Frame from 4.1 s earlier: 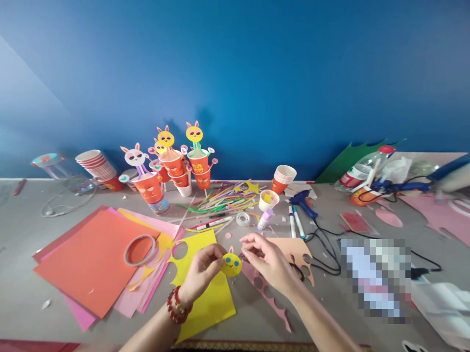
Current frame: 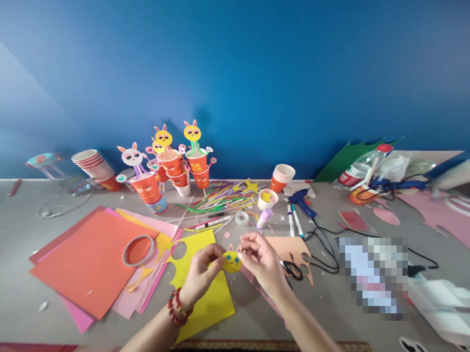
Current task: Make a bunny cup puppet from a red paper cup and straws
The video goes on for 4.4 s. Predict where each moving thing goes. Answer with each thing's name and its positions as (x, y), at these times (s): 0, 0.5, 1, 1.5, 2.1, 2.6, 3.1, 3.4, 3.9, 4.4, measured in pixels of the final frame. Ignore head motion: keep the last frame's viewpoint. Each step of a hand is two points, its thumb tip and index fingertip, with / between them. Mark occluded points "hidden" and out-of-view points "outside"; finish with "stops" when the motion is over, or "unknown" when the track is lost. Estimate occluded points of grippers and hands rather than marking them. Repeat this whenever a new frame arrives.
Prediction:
blue hot glue gun: (300, 199) (300, 199) (300, 199) (300, 199) (300, 199) (303, 197) (351, 188) (324, 219) (283, 267) (278, 265)
left hand: (224, 255)/(222, 263) (228, 258)/(224, 265) (227, 257)/(223, 264) (227, 257)/(225, 260) (227, 256)/(225, 260) (225, 252)/(224, 256) (223, 252)/(227, 253) (217, 258)/(228, 257) (220, 264)/(231, 261) (220, 263)/(230, 261)
right hand: (239, 252)/(241, 241) (237, 254)/(239, 242) (238, 254)/(238, 241) (238, 254)/(237, 243) (309, 205)/(310, 201) (304, 202)/(306, 197) (334, 189)/(326, 189) (314, 231)/(309, 230) (286, 283)/(284, 283) (287, 281)/(283, 284)

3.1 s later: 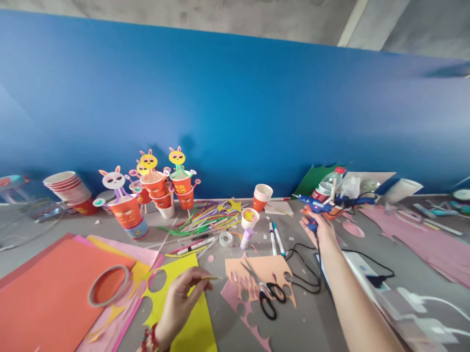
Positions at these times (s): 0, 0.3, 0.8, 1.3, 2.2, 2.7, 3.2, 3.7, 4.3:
yellow paper bunny face: (210, 279) (214, 286) (215, 289) stops
blue hot glue gun: (314, 206) (288, 237) (257, 288) (252, 286) (251, 285) (253, 287) (253, 286) (255, 284) (250, 288)
left hand: (205, 278)/(209, 279) (198, 286)/(209, 283) (201, 292)/(212, 287) stops
right hand: (305, 207)/(299, 207) (287, 249)/(284, 248) (265, 306)/(263, 307) (266, 303)/(263, 308) (265, 300)/(266, 307) (266, 301)/(269, 308) (265, 301)/(268, 307) (264, 299)/(269, 306) (263, 304)/(264, 311)

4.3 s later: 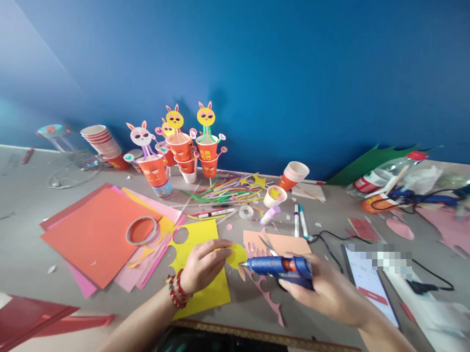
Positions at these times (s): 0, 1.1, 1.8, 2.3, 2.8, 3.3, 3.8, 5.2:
yellow paper bunny face: (236, 256) hidden (235, 255) (234, 250) (234, 251) (235, 250) (231, 240) (234, 243)
blue hot glue gun: (283, 268) (283, 267) (285, 269) (346, 243) (352, 200) (316, 203) (324, 210) (324, 210)
right hand: (288, 281)/(288, 287) (287, 280)/(291, 289) (288, 279)/(292, 289) (339, 251)/(319, 257) (344, 203)/(342, 206) (319, 210)/(322, 205) (272, 237)/(271, 239) (242, 244)/(244, 249)

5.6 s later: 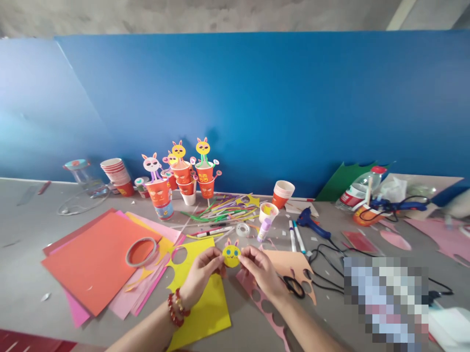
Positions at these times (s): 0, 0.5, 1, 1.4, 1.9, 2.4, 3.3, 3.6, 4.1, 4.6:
yellow paper bunny face: (231, 256) (231, 256) (224, 247) (231, 259) (232, 255) (227, 251) (238, 287) (238, 300) (231, 326) (201, 299)
white marker with purple band: (292, 237) (292, 237) (292, 237) (292, 237) (299, 215) (284, 253) (243, 271) (244, 275) (264, 264) (286, 252)
left hand: (225, 255)/(223, 262) (226, 255)/(223, 262) (218, 248)/(216, 253) (223, 258)/(219, 264) (229, 254)/(223, 260) (221, 250)/(218, 254) (228, 280)/(231, 284) (229, 297)/(231, 300) (225, 314)/(227, 318) (201, 289)/(195, 288)
right hand: (238, 255)/(242, 263) (239, 255)/(244, 265) (283, 232)/(280, 236) (302, 226)/(302, 229) (295, 215)/(294, 218) (282, 252)/(279, 260) (239, 273)/(243, 267) (246, 280)/(244, 274) (243, 278)/(243, 284) (279, 254)/(278, 255)

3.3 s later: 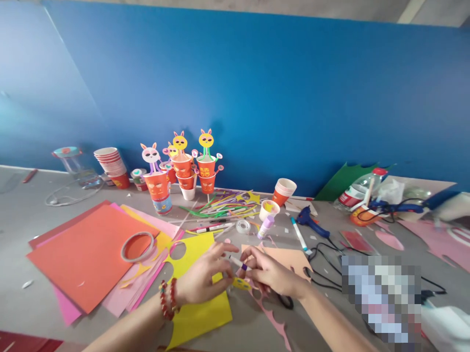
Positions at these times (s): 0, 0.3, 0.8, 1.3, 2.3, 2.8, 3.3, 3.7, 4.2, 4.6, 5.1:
yellow paper bunny face: (240, 284) (240, 296) (234, 324) (203, 296) (237, 251) (239, 258) stops
white marker with purple band: (246, 268) (249, 274) (272, 266) (311, 253) (262, 263) (263, 259) stops
left hand: (230, 277)/(233, 281) (230, 293)/(232, 297) (228, 312)/(231, 316) (203, 286)/(197, 284) (233, 248)/(228, 256) (235, 254)/(230, 263) stops
right hand: (242, 270)/(245, 263) (250, 277)/(247, 271) (246, 275)/(246, 281) (284, 252)/(282, 252) (252, 272)/(251, 273) stops

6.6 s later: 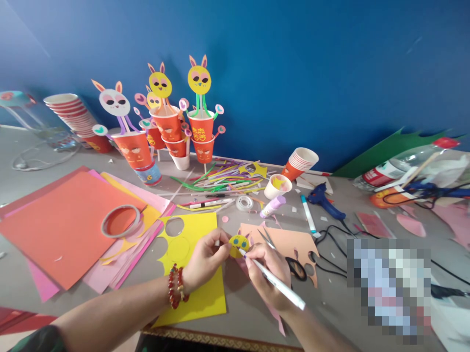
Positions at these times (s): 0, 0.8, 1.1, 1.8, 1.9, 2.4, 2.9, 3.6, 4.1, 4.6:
yellow paper bunny face: (238, 245) (238, 246) (238, 246) (249, 276) (252, 294) (252, 303) (255, 318) (253, 285) (243, 254) (236, 245)
white marker with purple band: (273, 280) (275, 280) (279, 282) (302, 246) (287, 244) (272, 261) (271, 267) (291, 249) (272, 245) (276, 230)
left hand: (233, 242)/(227, 250) (233, 242)/(226, 250) (232, 242)/(227, 250) (241, 273)/(234, 276) (244, 293)/(239, 297) (241, 301)/(236, 305) (251, 313)/(238, 316) (248, 280)/(241, 280) (236, 247)/(230, 251) (229, 239)/(223, 243)
right hand: (251, 258)/(249, 263) (252, 259)/(250, 264) (255, 259)/(253, 264) (280, 235)/(278, 235) (275, 239)/(268, 246) (260, 256)/(257, 269) (253, 264)/(239, 273) (275, 242)/(269, 258) (264, 243)/(262, 257) unknown

